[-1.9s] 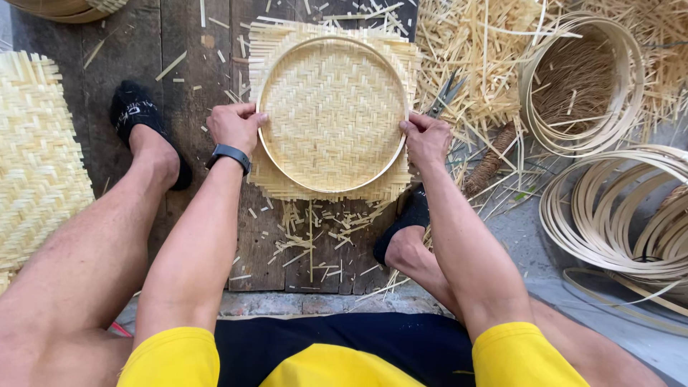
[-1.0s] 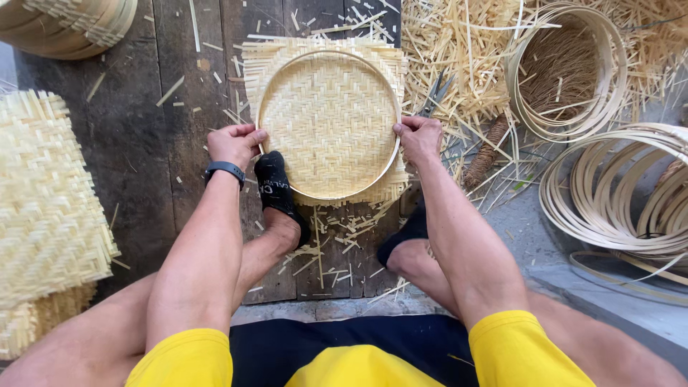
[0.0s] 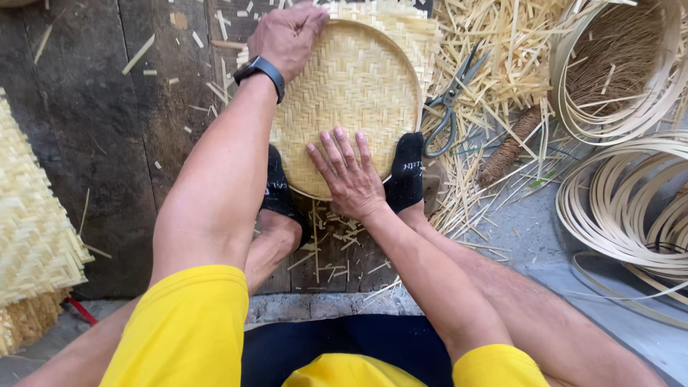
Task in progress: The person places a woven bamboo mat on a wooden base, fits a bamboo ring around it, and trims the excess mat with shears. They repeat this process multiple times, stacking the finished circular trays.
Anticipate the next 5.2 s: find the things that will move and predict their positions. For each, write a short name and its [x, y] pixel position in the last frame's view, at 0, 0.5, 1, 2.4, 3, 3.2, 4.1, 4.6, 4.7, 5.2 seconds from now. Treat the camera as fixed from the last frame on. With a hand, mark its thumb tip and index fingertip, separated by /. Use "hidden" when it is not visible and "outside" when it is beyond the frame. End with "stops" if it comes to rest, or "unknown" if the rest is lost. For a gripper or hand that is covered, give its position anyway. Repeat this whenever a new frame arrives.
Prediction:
woven bamboo mat: [342, 103] [344, 106] [339, 114] [329, 107] [317, 126] [341, 127] [335, 139] [331, 142] [327, 141] [335, 145]
bamboo ring: [341, 110] [337, 115] [336, 116] [328, 110] [316, 128] [339, 129] [332, 139] [329, 142] [324, 141] [334, 146]
round wooden base with legs: hidden hidden hidden hidden hidden [343, 105] [334, 139] [330, 142] [325, 141] [335, 144]
metal shears: [450, 99] [450, 99] [450, 99] [450, 99] [450, 99] [450, 99] [450, 99] [465, 157] [460, 152] [437, 130]
left hand: [322, 19]/[319, 15] [323, 23]/[328, 18] [333, 15]/[315, 45] [193, 113]/[194, 122] [208, 94]/[228, 94] [190, 65]/[242, 63] [383, 153]/[360, 90] [379, 154]/[363, 99] [375, 155]/[362, 101] [374, 172]/[374, 111]
right hand: [330, 186]/[311, 139] [312, 144]/[320, 107] [380, 12]/[378, 22] [589, 110]/[599, 115] [422, 105]/[395, 112] [485, 97]/[445, 93] [416, 151]/[425, 147] [436, 188]/[453, 183] [438, 173]/[456, 171] [419, 150]/[442, 139]

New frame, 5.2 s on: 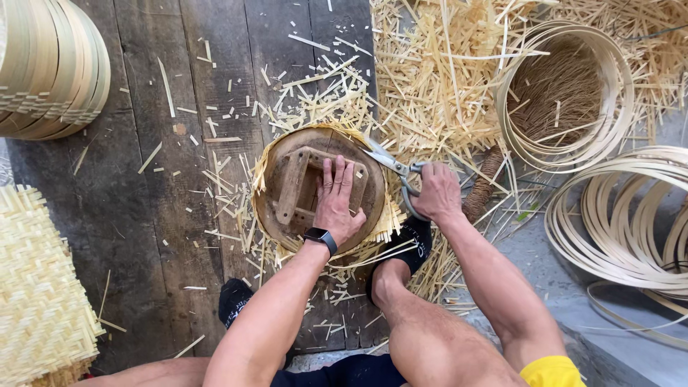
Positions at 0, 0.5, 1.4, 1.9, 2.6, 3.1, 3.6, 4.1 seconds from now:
woven bamboo mat: [320, 193] [317, 197] [311, 198] [311, 202] [305, 206] [303, 211] stops
bamboo ring: [320, 193] [316, 195] [311, 197] [311, 200] [306, 206] [305, 211] stops
round wooden base with legs: [320, 192] [317, 194] [313, 197] [311, 200] [308, 205] [305, 211] stops
metal shears: [401, 170] [392, 162] [387, 161] [375, 159] [385, 163] [381, 167] stops
left hand: [360, 211]/[348, 161] [351, 225]/[357, 173] [360, 211]/[324, 179] [351, 231]/[333, 184] [323, 257]/[333, 206] [331, 238]/[330, 191] [342, 230]/[313, 179] [332, 250]/[327, 190]
right hand: [402, 185]/[421, 172] [398, 175]/[416, 163] [392, 178]/[413, 164] [387, 177]/[404, 161] [402, 170]/[403, 165] [398, 179]/[403, 170] [394, 177]/[397, 169] [386, 185]/[397, 171]

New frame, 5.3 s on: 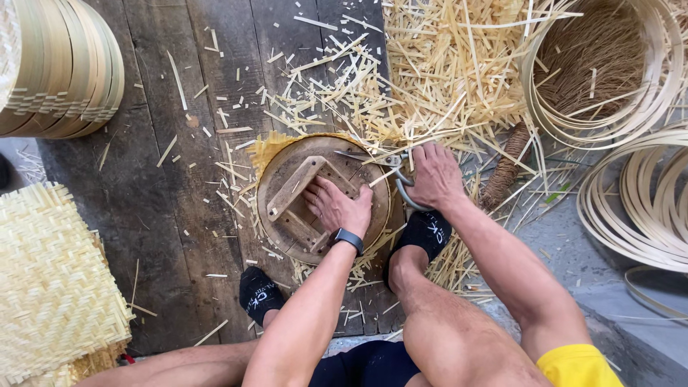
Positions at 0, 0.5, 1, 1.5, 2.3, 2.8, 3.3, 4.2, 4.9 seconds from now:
metal shears: [391, 161] [386, 159] [391, 161] [394, 160] [387, 152] [388, 150] [457, 122] stops
left hand: [363, 186]/[312, 176] [370, 198]/[322, 176] [367, 217]/[333, 177] [357, 235]/[343, 182] [332, 250]/[349, 196] [317, 246]/[346, 207] [317, 242]/[349, 211] [349, 202]/[337, 204] [352, 142]/[347, 138]
right hand: [403, 179]/[422, 157] [401, 171]/[421, 151] [409, 165]/[418, 147] [415, 156]/[417, 142] [400, 167]/[419, 143] [406, 168]/[421, 144] [446, 149]/[463, 149] [439, 140]/[455, 143] [435, 172]/[451, 153]

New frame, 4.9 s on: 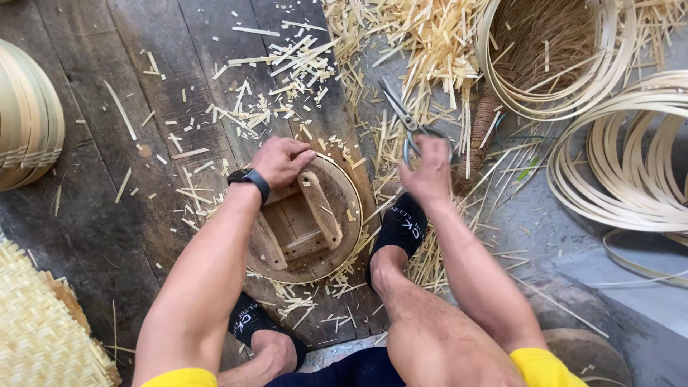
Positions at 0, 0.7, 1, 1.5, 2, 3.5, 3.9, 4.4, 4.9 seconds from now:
woven bamboo mat: [301, 217] [291, 215] [292, 216] [298, 172] [278, 181] [237, 181] [257, 139] outside outside
bamboo ring: [301, 217] [291, 215] [292, 216] [298, 172] [278, 181] [237, 181] [257, 139] outside outside
round wooden base with legs: [300, 217] [292, 215] [295, 215] [303, 168] [287, 172] hidden [267, 177] stops
left hand: [310, 152]/[306, 148] [253, 163]/[243, 174] [241, 186]/[237, 187] [283, 234]/[281, 231] [273, 226]/[271, 225] [265, 147]/[236, 128] [300, 221]/[303, 195] outside outside
right hand: [400, 168]/[414, 148] [349, 209]/[361, 202] [348, 209]/[356, 204] [366, 184]/[368, 180] [343, 173]/[360, 151] [379, 194]/[383, 200] [379, 188]/[379, 190] [377, 183]/[376, 181] [376, 179]/[377, 179]

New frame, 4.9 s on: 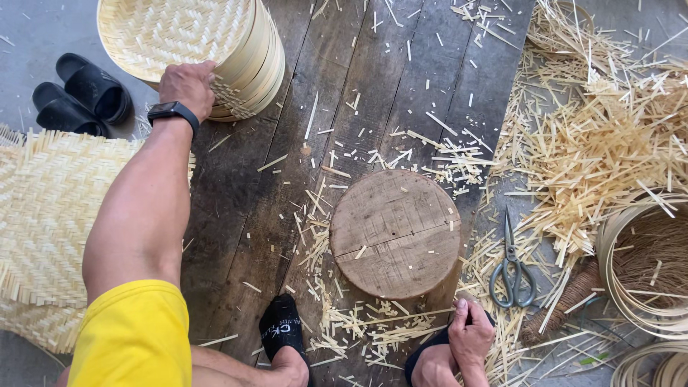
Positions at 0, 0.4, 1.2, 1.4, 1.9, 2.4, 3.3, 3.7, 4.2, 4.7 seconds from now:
woven bamboo mat: [176, 19] [182, 57] stops
bamboo ring: [176, 19] [182, 57] stops
woven bamboo mat: [86, 220] [86, 220] [230, 166] [403, 238] [396, 240] [415, 246] [387, 227] [389, 220] [409, 225] [409, 225]
bamboo ring: hidden hidden hidden hidden hidden hidden hidden outside [657, 289] [451, 249]
left hand: [207, 78]/[214, 67] [213, 89]/[188, 44] [214, 248]/[220, 239] [380, 322]/[401, 298] [339, 233]/[333, 229] [355, 251]/[355, 262] [340, 230]/[327, 213] [342, 222]/[324, 210] [413, 192]/[388, 165] [310, 216]/[322, 253]
right hand: [463, 300]/[460, 300] [465, 301]/[462, 300] [463, 292]/[461, 290] [498, 285]/[468, 274] [462, 277]/[469, 273] [401, 289]/[412, 255] [546, 267]/[573, 256] [646, 314]/[648, 309] outside [662, 339]/[591, 320]

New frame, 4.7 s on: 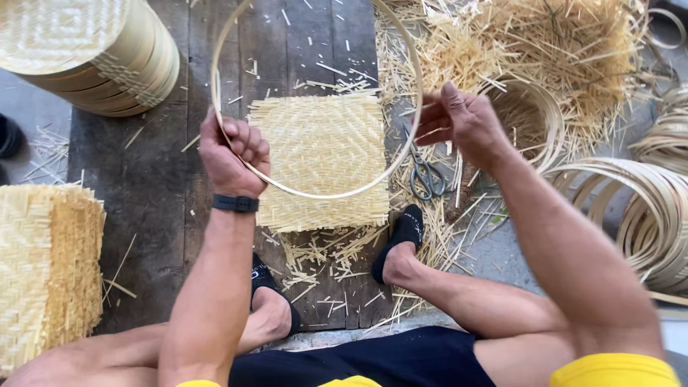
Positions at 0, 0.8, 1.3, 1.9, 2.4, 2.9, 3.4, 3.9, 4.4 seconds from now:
woven bamboo mat: [320, 161] [320, 161] [320, 161] [320, 161] [320, 161] [320, 161] [320, 161] [320, 145] [319, 144]
bamboo ring: [317, 88] [334, 157] [336, 157] [315, 150] [316, 153] [317, 149] [319, 153] [324, 147] [318, 142]
left hand: [210, 108]/[230, 134] [242, 130]/[249, 151] [245, 143]/[255, 166] [231, 149]/[247, 164] [262, 165]/[254, 155] [265, 162]/[258, 158] [269, 162]/[263, 159] [317, 102]/[311, 87] [316, 91]/[316, 95]
right hand: [444, 90]/[416, 107] [425, 97]/[435, 130] [422, 120]/[415, 141] [396, 129]/[391, 131] [374, 148]/[376, 141] [375, 144]/[375, 139] [375, 147]/[377, 143] [315, 210]/[315, 157] [307, 151]/[314, 120]

